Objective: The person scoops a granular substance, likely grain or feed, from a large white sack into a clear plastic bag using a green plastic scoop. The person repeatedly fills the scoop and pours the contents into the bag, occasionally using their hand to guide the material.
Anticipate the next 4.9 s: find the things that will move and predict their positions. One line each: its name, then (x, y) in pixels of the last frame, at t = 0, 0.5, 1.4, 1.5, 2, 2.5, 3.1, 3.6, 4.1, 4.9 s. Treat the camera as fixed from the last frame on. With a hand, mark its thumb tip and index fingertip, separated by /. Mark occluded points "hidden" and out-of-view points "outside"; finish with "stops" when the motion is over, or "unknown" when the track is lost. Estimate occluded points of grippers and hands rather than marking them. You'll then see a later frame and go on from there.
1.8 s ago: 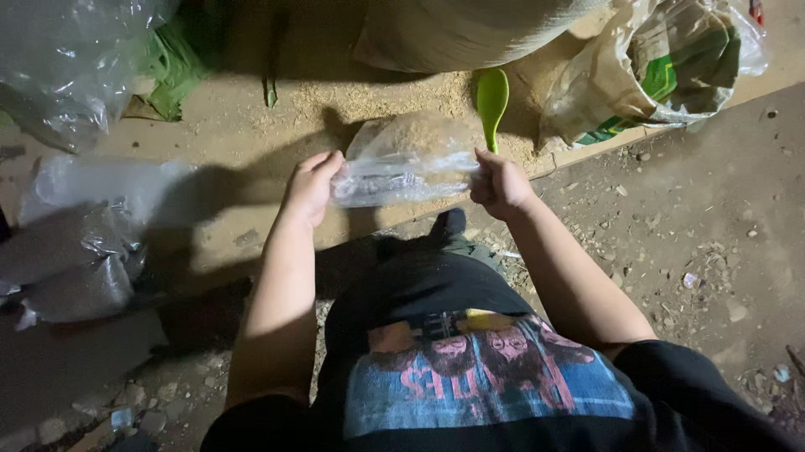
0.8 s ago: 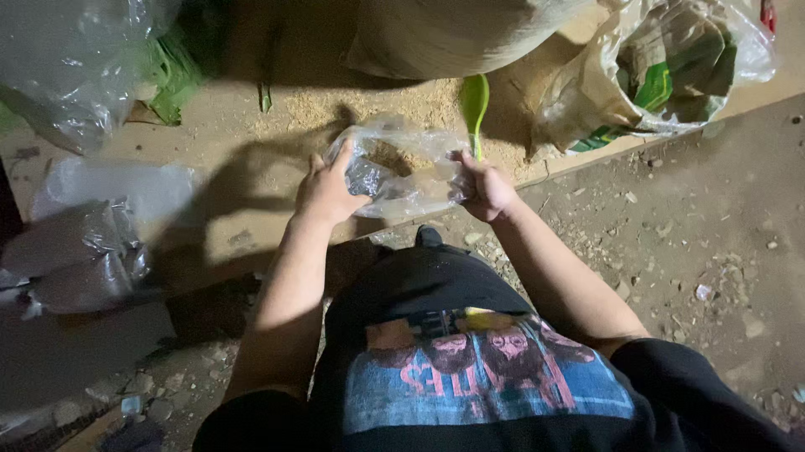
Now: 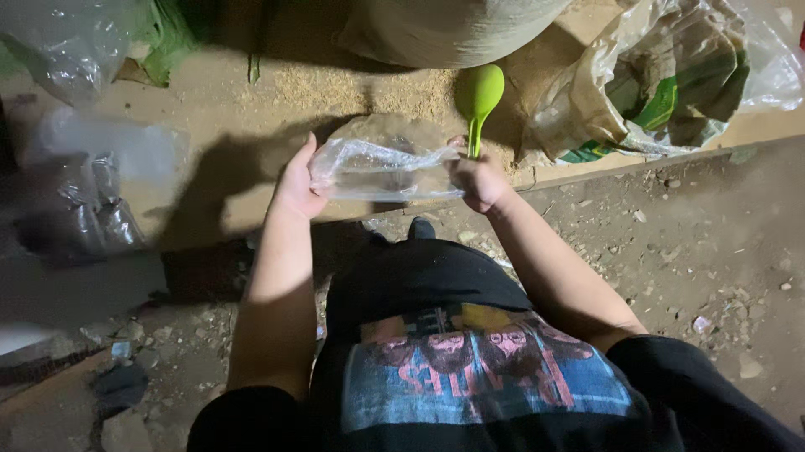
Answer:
green plastic scoop: (481, 98) (485, 89) (490, 127) (422, 149) (399, 199) (350, 154) (360, 135) (326, 188) (350, 121) outside
clear plastic bag of grain: (387, 159) (392, 167) (399, 154) (387, 157) (376, 152) (370, 152) (355, 141) (355, 139) (356, 129) (387, 133)
left hand: (318, 142)/(331, 145) (329, 155)/(339, 163) (353, 166)/(340, 130) (350, 149)/(347, 135) (329, 112)/(323, 105) (333, 189)/(319, 180) (290, 157)/(293, 149) (286, 129)/(288, 120) (298, 109)/(293, 101) (334, 120)/(309, 72)
right hand: (457, 161)/(454, 148) (464, 139)/(452, 152) (481, 143)/(485, 136) (451, 152)/(447, 140) (438, 195)/(429, 188) (398, 167)/(375, 151) (402, 152)/(384, 128) (369, 196)/(362, 187) (365, 155)/(377, 129) (591, 40)/(586, 39)

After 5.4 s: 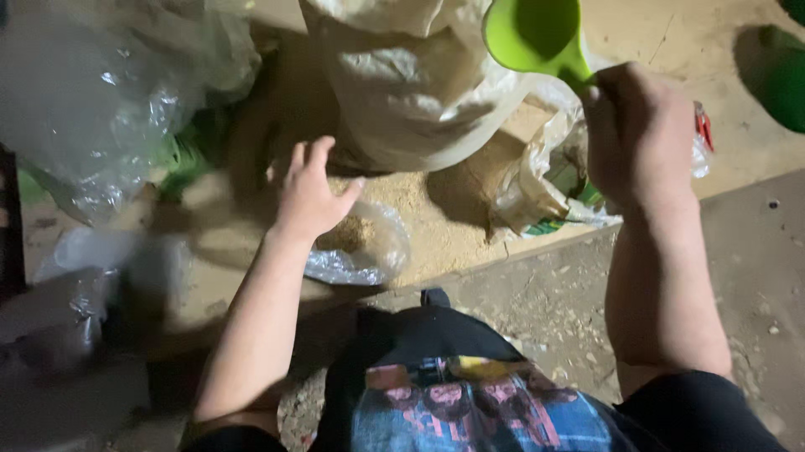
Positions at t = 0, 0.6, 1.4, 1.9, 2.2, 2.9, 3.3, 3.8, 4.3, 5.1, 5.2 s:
green plastic scoop: (538, 35) outside outside outside outside outside (378, 39) (338, 215) (346, 231) outside outside
left hand: (357, 183)/(331, 138) (388, 26)/outside (417, 73)/outside (430, 57)/outside (418, 7)/outside outside (267, 74)/(256, 55) (220, 219)/(218, 213) (249, 234)/(238, 221) (343, 70)/(332, 42) (388, 34)/(381, 1)
right hand: (594, 92)/(598, 95) outside (472, 1)/(471, 6) (470, 2)/outside outside outside (451, 67)/(444, 26) (386, 224)/(375, 211) (388, 249)/(385, 239) (595, 15)/outside outside/(574, 3)

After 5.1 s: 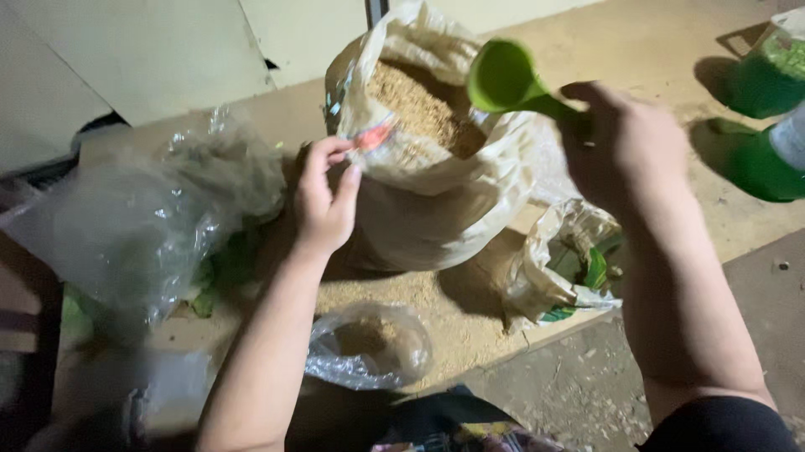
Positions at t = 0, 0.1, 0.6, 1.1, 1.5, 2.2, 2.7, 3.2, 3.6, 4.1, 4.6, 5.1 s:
green plastic scoop: (513, 82) (491, 89) (458, 100) (458, 107) (459, 94) (467, 64) (464, 47) (402, 113) (370, 254) (346, 287) (446, 141) (485, 97)
left hand: (356, 167)/(348, 146) (393, 136)/(386, 113) (431, 143)/(407, 94) (431, 132)/(410, 81) (449, 89)/(432, 50) (428, 51)/(417, 55) (403, 28)/(395, 45) (303, 114)/(306, 127) (300, 263)/(303, 268) (282, 323)/(282, 320) (299, 239)/(292, 233) (428, 80)/(416, 50)
right hand: (558, 116)/(560, 100) (538, 102)/(542, 105) (479, 115)/(485, 110) (470, 113)/(472, 109) (475, 94)/(483, 91) (494, 66)/(499, 68) (493, 54)/(504, 51) (454, 117)/(454, 107) (417, 256)/(411, 251) (385, 296)/(376, 284) (490, 184)/(490, 174) (504, 98)/(509, 93)

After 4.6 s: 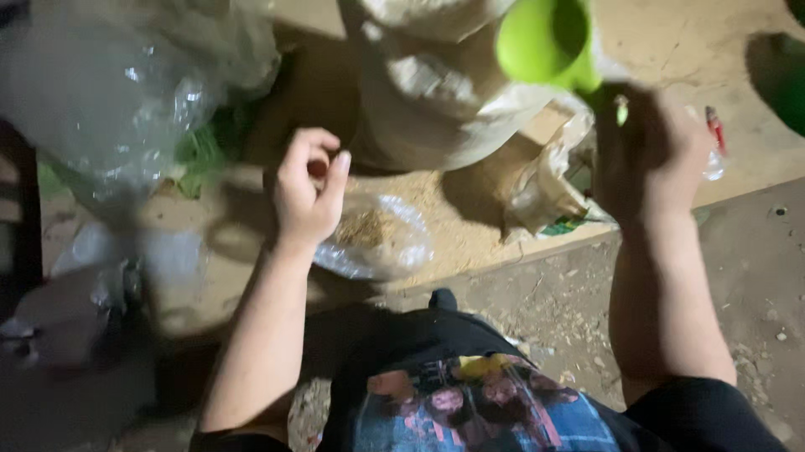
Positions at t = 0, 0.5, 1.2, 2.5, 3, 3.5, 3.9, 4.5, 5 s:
green plastic scoop: (551, 44) outside outside outside outside (432, 15) (373, 180) (395, 181) outside
left hand: (347, 157)/(338, 149) outside (493, 18)/outside outside outside outside (276, 207)/(273, 190) (280, 229)/(266, 210) (388, 67)/(373, 21)
right hand: (596, 106)/(600, 93) (607, 0)/outside outside outside outside (499, 10)/(500, 3) (419, 171)/(413, 168) (445, 199)/(440, 183) outside

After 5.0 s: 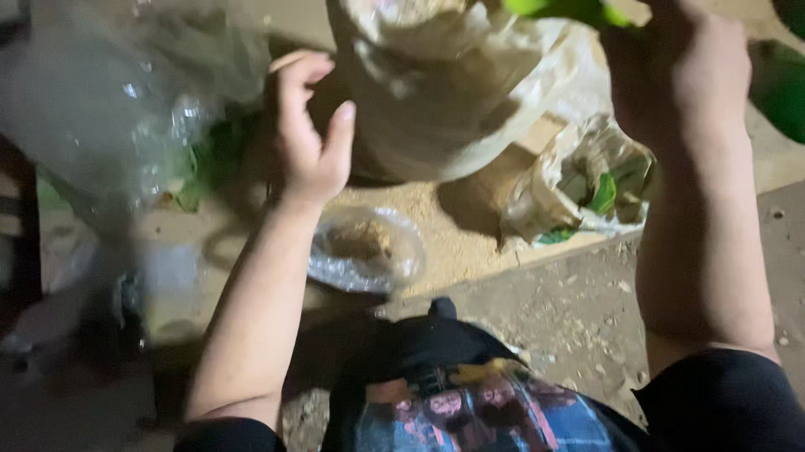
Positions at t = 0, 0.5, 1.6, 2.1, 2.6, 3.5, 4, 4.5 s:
green plastic scoop: (560, 8) outside (480, 19) outside outside outside outside (347, 193)
left hand: (346, 109)/(325, 70) (464, 26)/outside (469, 27)/outside outside outside outside outside (215, 193)/(223, 183)
right hand: (609, 40)/(611, 5) outside (500, 17)/(510, 14) (501, 2)/(517, 4) outside outside outside (393, 183)/(395, 186)

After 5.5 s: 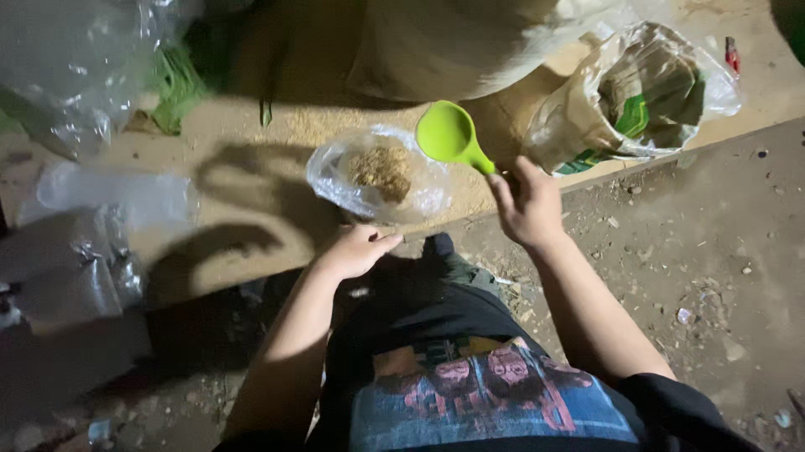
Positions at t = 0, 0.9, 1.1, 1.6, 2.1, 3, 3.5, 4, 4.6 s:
green plastic scoop: (452, 136) outside outside outside outside outside outside outside (404, 43)
left hand: (398, 235)/(385, 244) outside outside outside outside outside outside outside outside/(249, 25)
right hand: (494, 175)/(503, 170) outside outside outside outside outside outside outside (480, 38)/(468, 34)

